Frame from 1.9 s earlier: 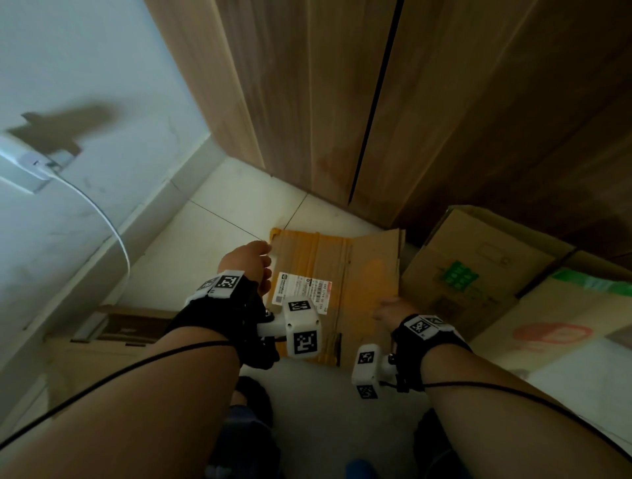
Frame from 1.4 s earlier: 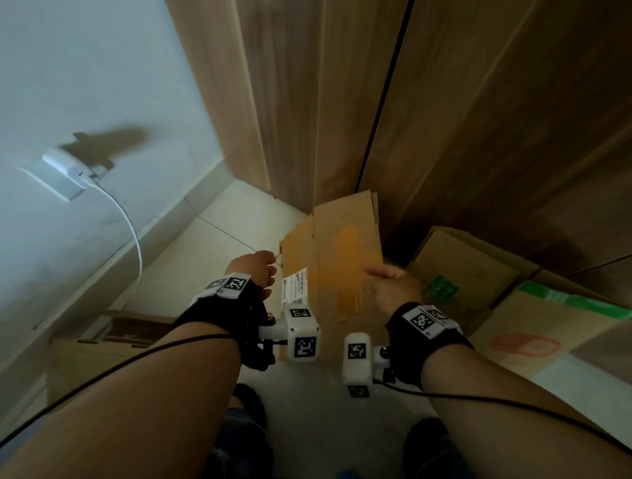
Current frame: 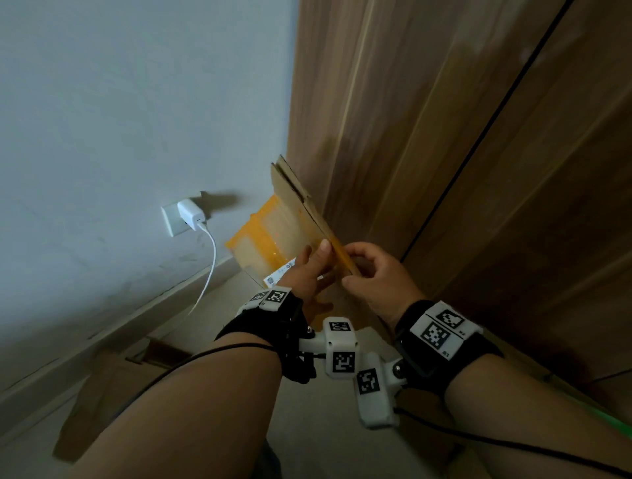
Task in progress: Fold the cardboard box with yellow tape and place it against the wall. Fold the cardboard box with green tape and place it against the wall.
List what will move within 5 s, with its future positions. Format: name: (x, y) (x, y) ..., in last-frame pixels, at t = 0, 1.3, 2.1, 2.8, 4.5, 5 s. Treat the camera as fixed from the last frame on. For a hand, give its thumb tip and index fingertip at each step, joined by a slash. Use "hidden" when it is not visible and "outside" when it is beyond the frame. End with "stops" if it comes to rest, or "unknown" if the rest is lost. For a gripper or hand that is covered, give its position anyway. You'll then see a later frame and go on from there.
cardboard box with yellow tape: (291, 229) (342, 235) (292, 237) (284, 281) (288, 272) (288, 272)
left hand: (335, 233)/(324, 247) (322, 262)/(318, 253) (290, 256)/(280, 257) (277, 291)/(275, 298) (280, 294)/(278, 296) (368, 278)/(364, 278)
right hand: (340, 279)/(336, 253) (372, 268)/(378, 243) (331, 260)/(352, 245) (321, 320)/(321, 320) (328, 314)/(328, 304) (435, 336)/(442, 323)

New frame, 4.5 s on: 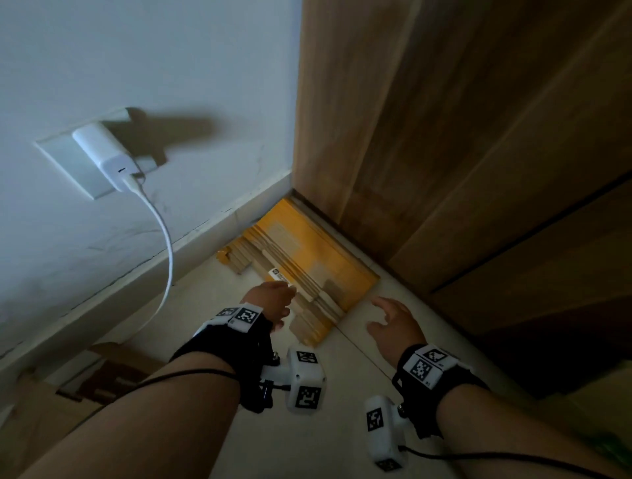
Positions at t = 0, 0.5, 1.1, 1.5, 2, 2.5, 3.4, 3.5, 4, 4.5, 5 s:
cardboard box with green tape: (592, 420) (592, 420) (498, 405) (472, 362) (424, 306) (410, 287) (438, 288) (445, 282) (480, 318) (440, 223) (340, 188)
left hand: (294, 289)/(291, 287) (467, 291)/(450, 282) (616, 403)/(568, 375) outside/(601, 376) outside/(564, 421) (556, 426)/(517, 352) (540, 337)/(453, 227) (588, 364)/(478, 223) outside/(609, 398) outside/(523, 309) (358, 225)/(298, 225)
right hand: (370, 319)/(367, 298) (583, 397)/(585, 363) outside outside outside outside outside outside outside outside (489, 345)/(470, 353)

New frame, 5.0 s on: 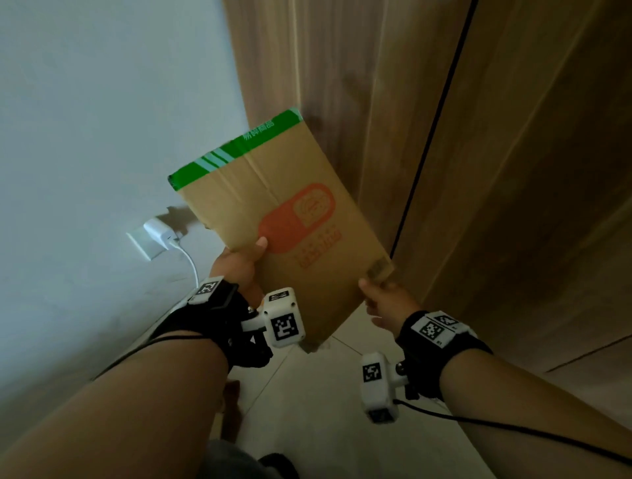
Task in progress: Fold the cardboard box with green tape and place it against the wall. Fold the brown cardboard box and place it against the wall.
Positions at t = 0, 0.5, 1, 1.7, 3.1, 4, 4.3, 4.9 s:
cardboard box with green tape: (291, 227) (285, 260) (284, 275) (285, 281) stops
brown cardboard box: hidden hidden (133, 423) (133, 423) (133, 423) (182, 431) (208, 418) (242, 392)
left hand: (270, 230)/(258, 243) (262, 264)/(259, 264) (269, 302)/(256, 296) (275, 309)/(260, 302) (210, 346)/(208, 340) (170, 365)/(168, 360) (158, 370)/(156, 368) (199, 366)/(171, 371)
right hand: (356, 278)/(358, 290) (335, 296)/(333, 285) (322, 300)/(321, 295) (315, 309)/(319, 306) (261, 339)/(262, 334) (205, 423)/(214, 400) (230, 392)/(233, 381) (269, 357)/(273, 356)

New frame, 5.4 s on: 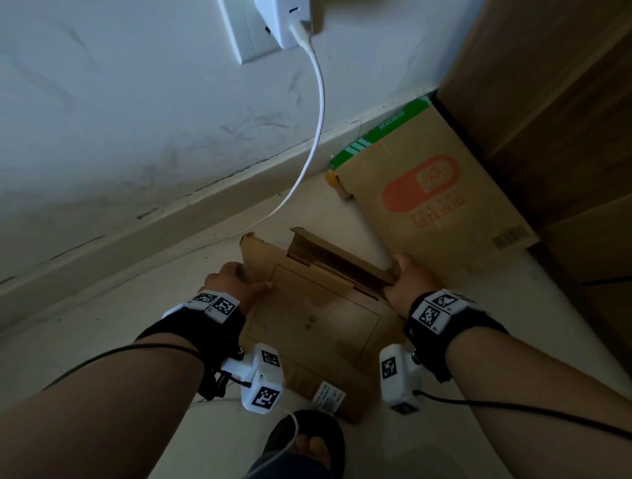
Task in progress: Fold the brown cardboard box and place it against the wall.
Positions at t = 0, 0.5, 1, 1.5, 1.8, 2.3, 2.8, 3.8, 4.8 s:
brown cardboard box: (314, 318) (313, 323) (313, 327) (310, 330) (310, 329) (311, 332) (316, 324) (531, 253) (439, 196)
left hand: (272, 282)/(237, 267) (271, 286)/(235, 270) (292, 280)/(277, 236) (287, 284)/(280, 240) (284, 280)/(282, 245) (282, 276)/(279, 247) (290, 275)/(279, 237) (487, 220)/(479, 261) (421, 206)/(391, 195)
right hand: (386, 287)/(390, 258) (368, 298)/(378, 294) (362, 289)/(371, 281) (352, 292)/(359, 275) (355, 295)/(362, 275) (342, 296)/(360, 293) (361, 317)/(365, 282) outside (499, 268)/(533, 239)

